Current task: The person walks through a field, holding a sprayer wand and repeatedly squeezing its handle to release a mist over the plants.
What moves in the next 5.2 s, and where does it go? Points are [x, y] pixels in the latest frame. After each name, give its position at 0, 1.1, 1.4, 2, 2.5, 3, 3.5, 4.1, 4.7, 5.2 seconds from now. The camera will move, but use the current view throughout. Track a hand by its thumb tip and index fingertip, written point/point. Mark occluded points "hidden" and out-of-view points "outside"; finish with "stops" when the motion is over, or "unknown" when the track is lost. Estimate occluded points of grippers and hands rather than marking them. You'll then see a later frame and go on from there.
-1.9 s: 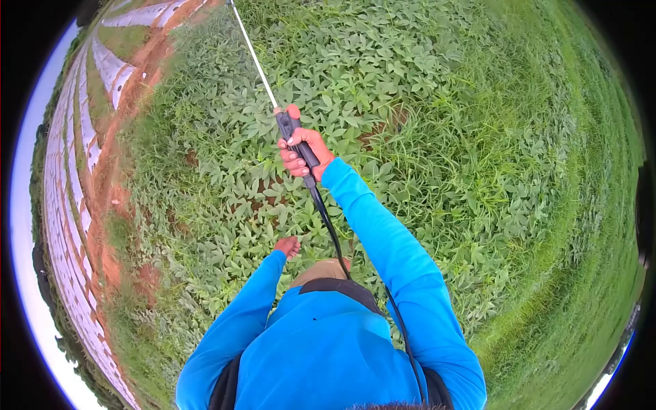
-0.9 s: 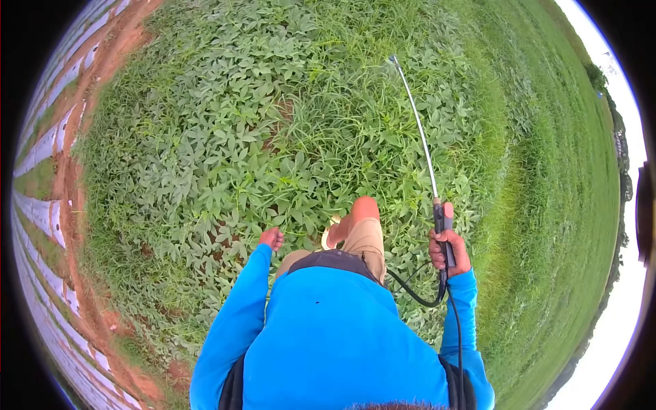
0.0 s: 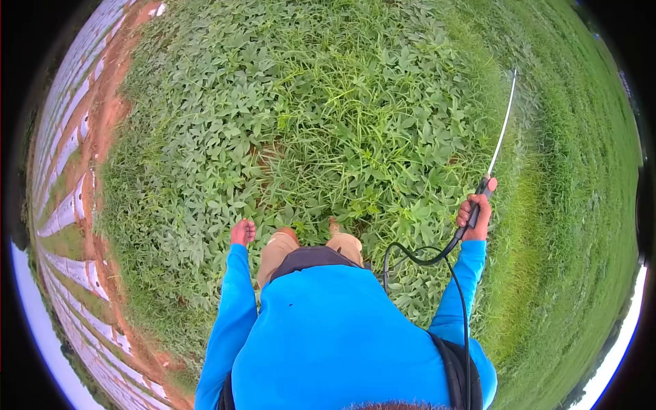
sprayer wand with metal lance and black handle: [493, 162] [151, 81] [144, 77] [218, 27] [343, 5] outside outside [195, 9] [174, 25] outside
left hand: [244, 218]/[251, 225] [245, 165]/[251, 168] [234, 150]/[240, 153] [245, 138]/[250, 142] [266, 91]/[270, 97] [271, 89]/[274, 95] [240, 97]/[245, 103] [231, 123]/[237, 129] [241, 156]/[248, 160] [246, 105]/[250, 112]
right hand: [477, 195]/[471, 200] [179, 78]/[180, 84] [162, 84]/[166, 85] [252, 20]/[252, 27] [381, 11]/[378, 20] [447, 8]/[442, 13] outside [213, 15]/[213, 19] [183, 37]/[186, 40] [241, 7]/[244, 10]

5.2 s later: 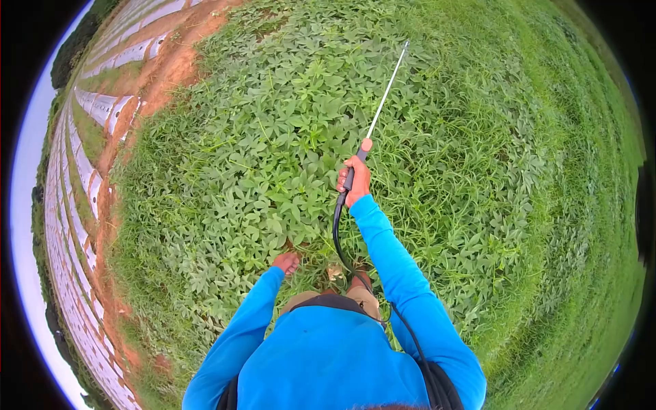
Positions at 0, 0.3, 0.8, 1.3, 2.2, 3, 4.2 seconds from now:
sprayer wand with metal lance and black handle: [374, 123] [468, 154] [549, 206] [530, 160] outside outside [549, 72]
left hand: [296, 253]/[296, 263] [317, 239]/[317, 247] [334, 213]/[331, 224] [337, 186]/[338, 195] [361, 119]/[365, 126] [367, 88]/[369, 94] [402, 70]/[402, 75]
right hand: [348, 160]/[349, 166] [438, 175]/[436, 180] [523, 208]/[517, 212] [512, 175]/[508, 179] [365, 15]/[361, 19] [430, 13]/[429, 17] [536, 79]/[535, 82]

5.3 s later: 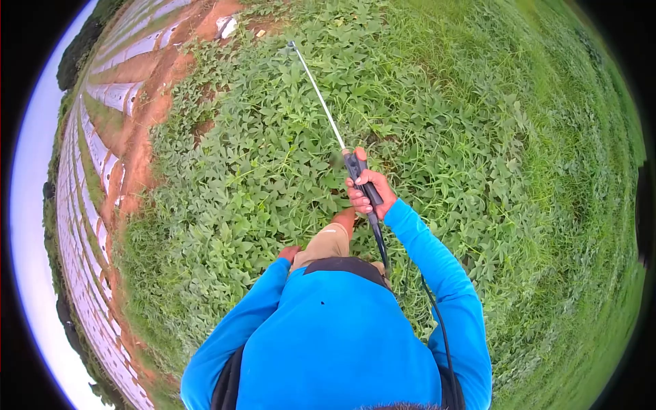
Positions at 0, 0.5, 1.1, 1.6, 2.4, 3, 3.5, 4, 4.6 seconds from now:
sprayer wand with metal lance and black handle: [336, 131] [263, 53] [343, 65] [467, 163] [566, 202] [517, 75] outside outside outside
left hand: [302, 251]/[299, 250] [306, 178]/[309, 187] [315, 190]/[316, 199] [318, 229]/[317, 237] [339, 198]/[338, 206] [343, 108]/[345, 116] [340, 124]/[342, 130] [359, 70]/[363, 75] [364, 36]/[372, 41]
right hand: [360, 181]/[356, 185] [284, 86]/[280, 92] [346, 104]/[347, 109] [454, 204]/[452, 209] [551, 220]/[544, 224] [520, 95]/[513, 98] [423, 12]/[418, 16] outside outside

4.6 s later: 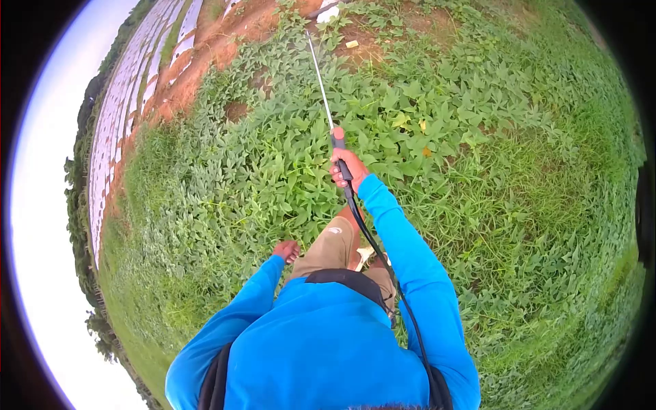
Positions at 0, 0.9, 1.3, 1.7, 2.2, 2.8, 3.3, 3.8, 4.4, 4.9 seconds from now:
sprayer wand with metal lance and black handle: [329, 116] [249, 121] [251, 86] [270, 65] [336, 105] [408, 221] [413, 299] [394, 332] [384, 337] [384, 340]
left hand: [295, 240]/[298, 250] [315, 240]/[321, 246] [312, 238]/[320, 241] [313, 225]/[321, 231] [318, 200]/[322, 208] [332, 139]/[338, 151] [408, 190]/[408, 198] [429, 249]/[422, 255] [422, 254]/[419, 260] [428, 258]/[422, 264]
right hand: [333, 155]/[336, 161] [281, 114]/[282, 108] [283, 82]/[284, 76] [303, 68]/[306, 61] [382, 138]/[393, 130] [426, 330]/[439, 323] [393, 392]/[405, 396] outside outside outside

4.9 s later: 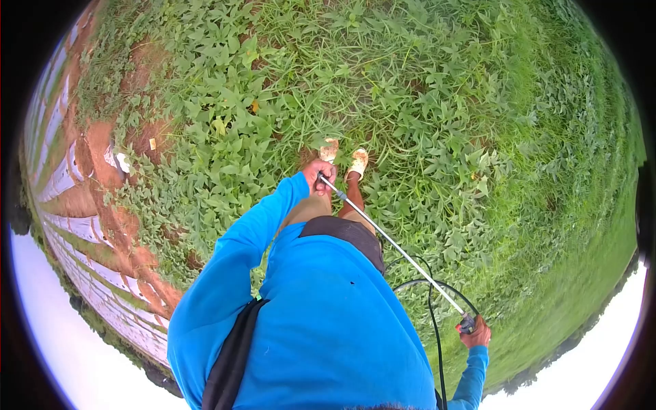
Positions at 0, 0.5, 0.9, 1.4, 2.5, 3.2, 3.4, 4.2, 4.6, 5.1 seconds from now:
sprayer wand with metal lance and black handle: [400, 250] [411, 260] [495, 253] [511, 156] [136, 102] [432, 5] [531, 27] hidden hidden hidden
left hand: [327, 172]/[332, 180] [362, 164]/[358, 179] [329, 150]/[325, 165] [316, 152]/[315, 160] [265, 185]/[271, 187] [277, 158]/[279, 163] [280, 133]/[283, 138] [255, 54]/[259, 60] [269, 58]/[266, 60] outside
right hand: [461, 327]/[474, 323] [448, 345]/[461, 343] [470, 336]/[478, 339] [489, 242]/[482, 237] [174, 134]/[181, 140] [442, 95]/[428, 105] [511, 78]/[502, 86] outside outside unknown

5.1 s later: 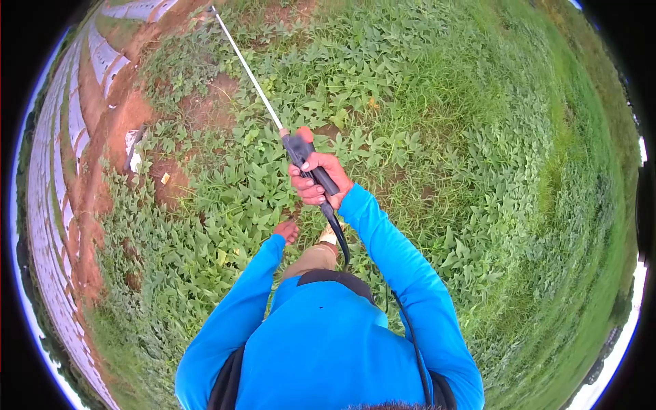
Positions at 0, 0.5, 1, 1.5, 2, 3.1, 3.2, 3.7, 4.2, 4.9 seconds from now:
sprayer wand with metal lance and black handle: [273, 114] [400, 108] [511, 213] [560, 267] [563, 229] [470, 13] [478, 22] [520, 84] [563, 155] [544, 101]
left hand: [296, 225]/[297, 230] [304, 208]/[305, 213] [333, 206]/[331, 210] [407, 184]/[404, 189] [402, 165]/[400, 171] [408, 106]/[406, 112] [409, 105]/[408, 110] [431, 111]/[429, 115] [429, 116]/[426, 121] [428, 104]/[426, 110]
right hand: [308, 165]/[302, 172] [419, 161]/[412, 168] [503, 259]/[496, 262] [544, 286]/[538, 287] [552, 249]/[549, 249] [488, 40]/[484, 42] [497, 49]/[493, 50] [544, 115]/[537, 116] [566, 173]/[559, 172] [546, 114]/[541, 115]

